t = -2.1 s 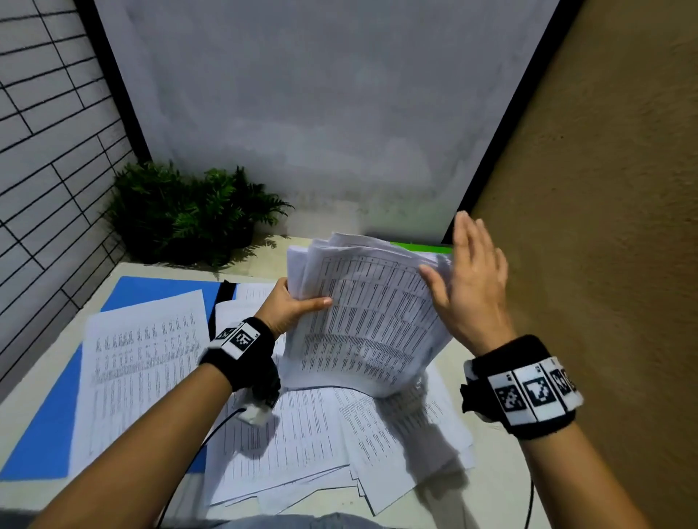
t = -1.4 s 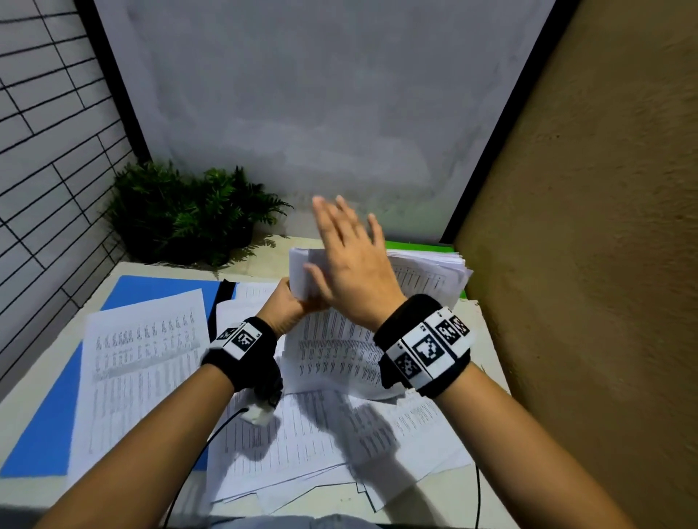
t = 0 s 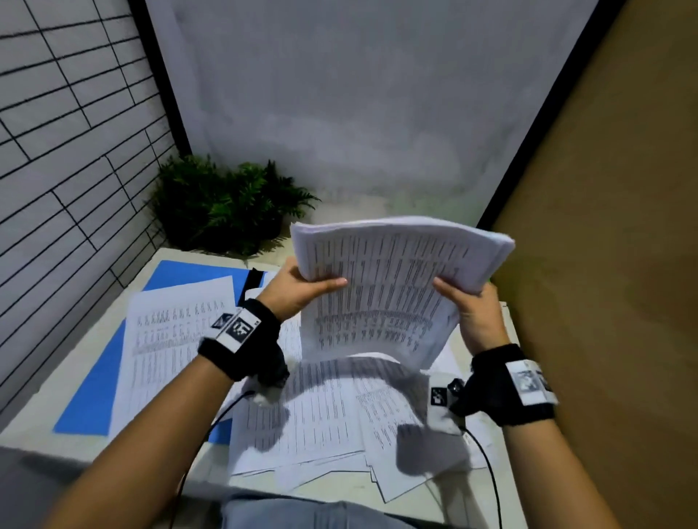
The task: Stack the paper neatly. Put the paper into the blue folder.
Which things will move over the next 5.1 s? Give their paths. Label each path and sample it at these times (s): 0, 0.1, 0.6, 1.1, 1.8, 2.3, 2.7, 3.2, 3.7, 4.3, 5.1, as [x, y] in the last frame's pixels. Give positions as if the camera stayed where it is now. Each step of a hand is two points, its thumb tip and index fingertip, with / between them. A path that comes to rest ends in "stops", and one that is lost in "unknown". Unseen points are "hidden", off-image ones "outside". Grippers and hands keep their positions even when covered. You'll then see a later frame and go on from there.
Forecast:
stack of printed papers: [387, 292] [382, 301] [369, 290] [393, 282] [431, 315] [418, 328] [415, 332] [421, 315] [366, 332] [345, 335] [341, 278]
loose printed sheets: [174, 344] [174, 344] [174, 344] [180, 353] [218, 335] [292, 352] [309, 339] [248, 315] [201, 298] [205, 321] [138, 168]
left hand: [352, 285]/[341, 260] [347, 291]/[341, 248] [285, 338]/[286, 321] [161, 385]/[117, 369] [217, 349]/[219, 348] [274, 380]/[256, 375] [290, 380]/[267, 368] [210, 329]/[202, 331] [160, 290]/[154, 304] [187, 317]/[180, 331] [114, 206]/[117, 210]
right hand: [428, 285]/[434, 269] [424, 290]/[436, 271] [399, 311]/[406, 321] [407, 310]/[410, 311] [441, 343]/[453, 345] [436, 351]/[442, 350] [437, 353]/[441, 349] [447, 330]/[452, 328] [397, 334]/[402, 336] [377, 339]/[387, 340] [355, 289]/[360, 291]

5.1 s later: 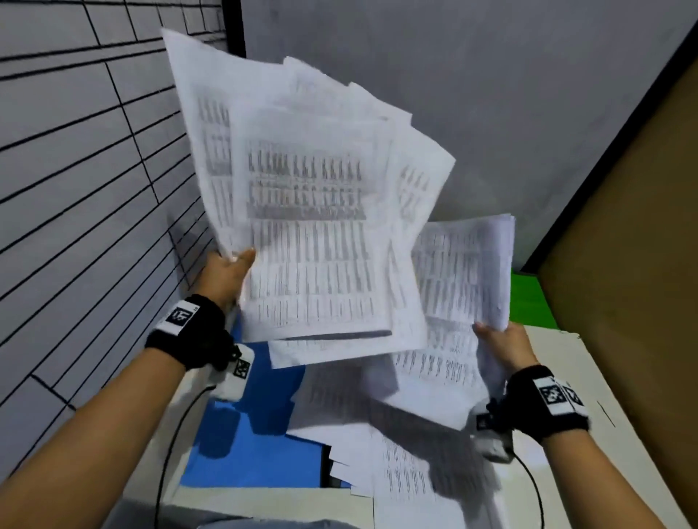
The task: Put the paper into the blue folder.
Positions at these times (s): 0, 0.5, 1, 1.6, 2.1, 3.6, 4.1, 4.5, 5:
stack of printed papers: [458, 316] [522, 233] [462, 249] [492, 305] [514, 333] [515, 347] [521, 367] [498, 353] [467, 356]
loose printed sheets: [311, 218] [406, 285] hidden hidden hidden hidden hidden hidden hidden
left hand: [256, 250]/[257, 254] [358, 308]/[356, 299] [411, 296]/[391, 298] [458, 312]/[429, 293] [491, 327]/[456, 293] [492, 332]/[458, 306] [511, 347]/[465, 307] [488, 330]/[454, 299] [436, 311]/[442, 297]
right hand: [477, 327]/[479, 329] [494, 290]/[475, 294] [505, 324]/[514, 307] [550, 329]/[531, 306] [573, 316]/[575, 298] [571, 332]/[558, 313] [574, 328]/[565, 311] [537, 306]/[560, 268] [425, 306]/[424, 245]

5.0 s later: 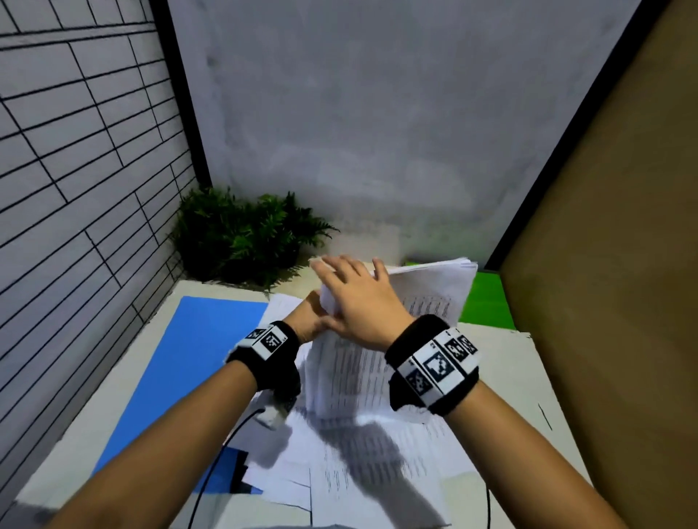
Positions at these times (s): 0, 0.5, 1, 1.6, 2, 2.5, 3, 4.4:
stack of printed papers: [365, 360] [371, 327] [342, 325] [343, 327] [346, 325] [342, 327] [345, 301] [344, 319]
left hand: [348, 313]/[352, 298] [340, 287]/[346, 263] [321, 284]/[318, 270] [307, 301]/[313, 284] [302, 282]/[308, 274] [292, 255]/[303, 251] [305, 248]/[312, 239] [323, 288]/[318, 267]
right hand: [314, 309]/[317, 245] [430, 284]/[440, 284] [391, 297]/[398, 286] [397, 305]/[408, 288] [404, 291]/[403, 290] [396, 288]/[395, 284] [418, 264]/[410, 261] [378, 302]/[392, 284]

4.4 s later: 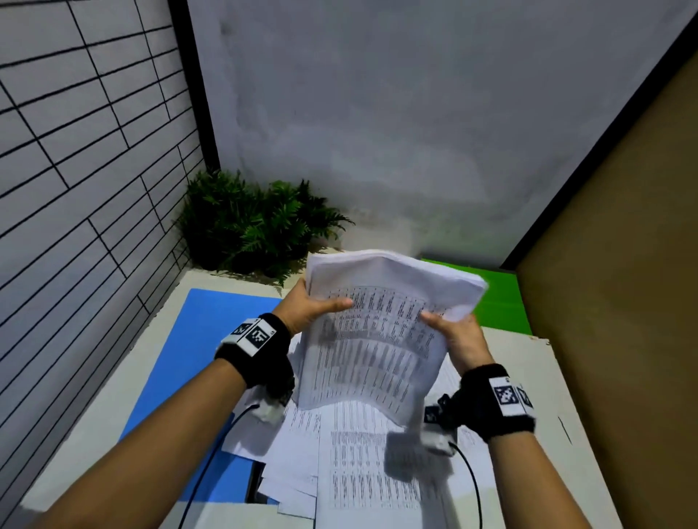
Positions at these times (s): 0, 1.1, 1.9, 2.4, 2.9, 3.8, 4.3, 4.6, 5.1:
stack of printed papers: [376, 333] [405, 339] [397, 338] [394, 334] [396, 337] [388, 337] [386, 338] [389, 337] [379, 334]
left hand: [358, 302]/[347, 273] [362, 308]/[363, 282] [373, 305]/[363, 280] [348, 275]/[343, 239] [348, 283]/[327, 238] [348, 290]/[338, 274] [320, 265]/[340, 267] [355, 282]/[340, 261] [355, 347]/[343, 319]
right hand: [414, 316]/[425, 294] [452, 333]/[458, 314] [440, 330]/[447, 314] [439, 327]/[451, 303] [455, 327]/[452, 309] [440, 323]/[449, 305] [439, 310]/[444, 300] [431, 324]/[446, 303] [399, 345]/[408, 328]

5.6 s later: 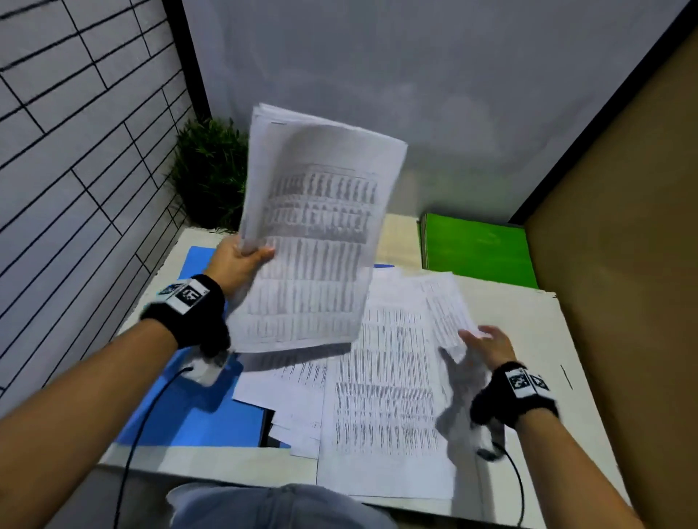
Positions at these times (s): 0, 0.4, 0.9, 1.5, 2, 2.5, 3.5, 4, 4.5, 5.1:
stack of printed papers: [311, 235] [271, 278] [252, 281] [240, 285] [258, 295] [298, 304] [449, 284] [444, 327] [442, 347] [425, 348]
loose printed sheets: [390, 382] [365, 372] [331, 363] [290, 369] [355, 400] outside hidden hidden hidden hidden
left hand: [272, 252]/[269, 249] [233, 289]/[220, 299] [218, 291]/[215, 292] [203, 294]/[198, 296] [222, 302]/[219, 301] [264, 313]/[259, 327] [381, 296]/[379, 281] [398, 292]/[393, 281] [422, 337]/[390, 287] [417, 320]/[382, 277]
right hand: [457, 336]/[474, 331] [441, 369]/[486, 369] [402, 370]/[423, 371] [417, 360]/[421, 356] [474, 342]/[478, 337] [619, 306]/[622, 308] [486, 318]/[497, 295] [497, 310]/[512, 288] [461, 304]/[496, 218] [382, 309]/[386, 225]

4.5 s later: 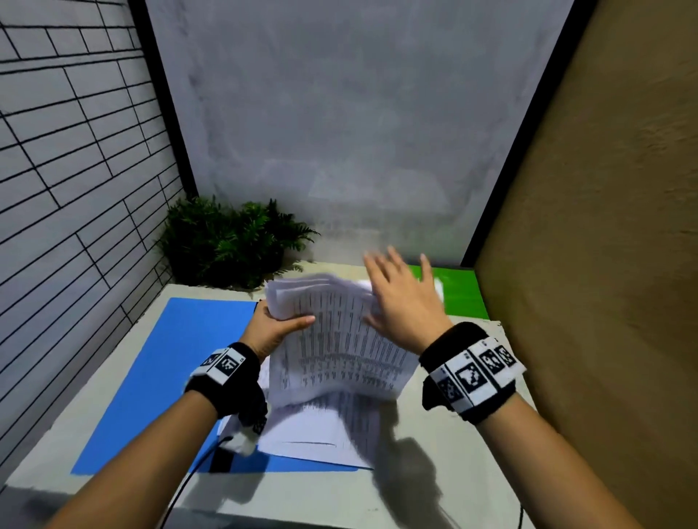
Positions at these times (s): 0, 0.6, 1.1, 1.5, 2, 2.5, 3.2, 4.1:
stack of printed papers: [344, 338] [334, 343] [345, 327] [346, 328] [347, 315] [400, 303] [443, 314] [456, 335]
few printed sheets: [322, 428] [322, 428] [322, 428] [322, 428] [322, 428] [296, 378] [334, 376] [341, 388]
blue folder: [169, 365] [169, 365] [169, 365] [169, 365] [169, 365] [169, 365] [214, 349] [228, 362]
left hand: [322, 326]/[308, 297] [325, 318]/[306, 293] [321, 308]/[311, 297] [306, 304]/[307, 275] [309, 304]/[302, 282] [257, 377]/[248, 360] [311, 387]/[278, 357] [309, 387]/[286, 371]
right hand: [355, 301]/[370, 235] [294, 309]/[292, 245] [391, 291]/[403, 285] [394, 296]/[394, 285] [385, 304]/[392, 287] [424, 320]/[426, 311] [460, 333]/[463, 334] [475, 351]/[482, 354]

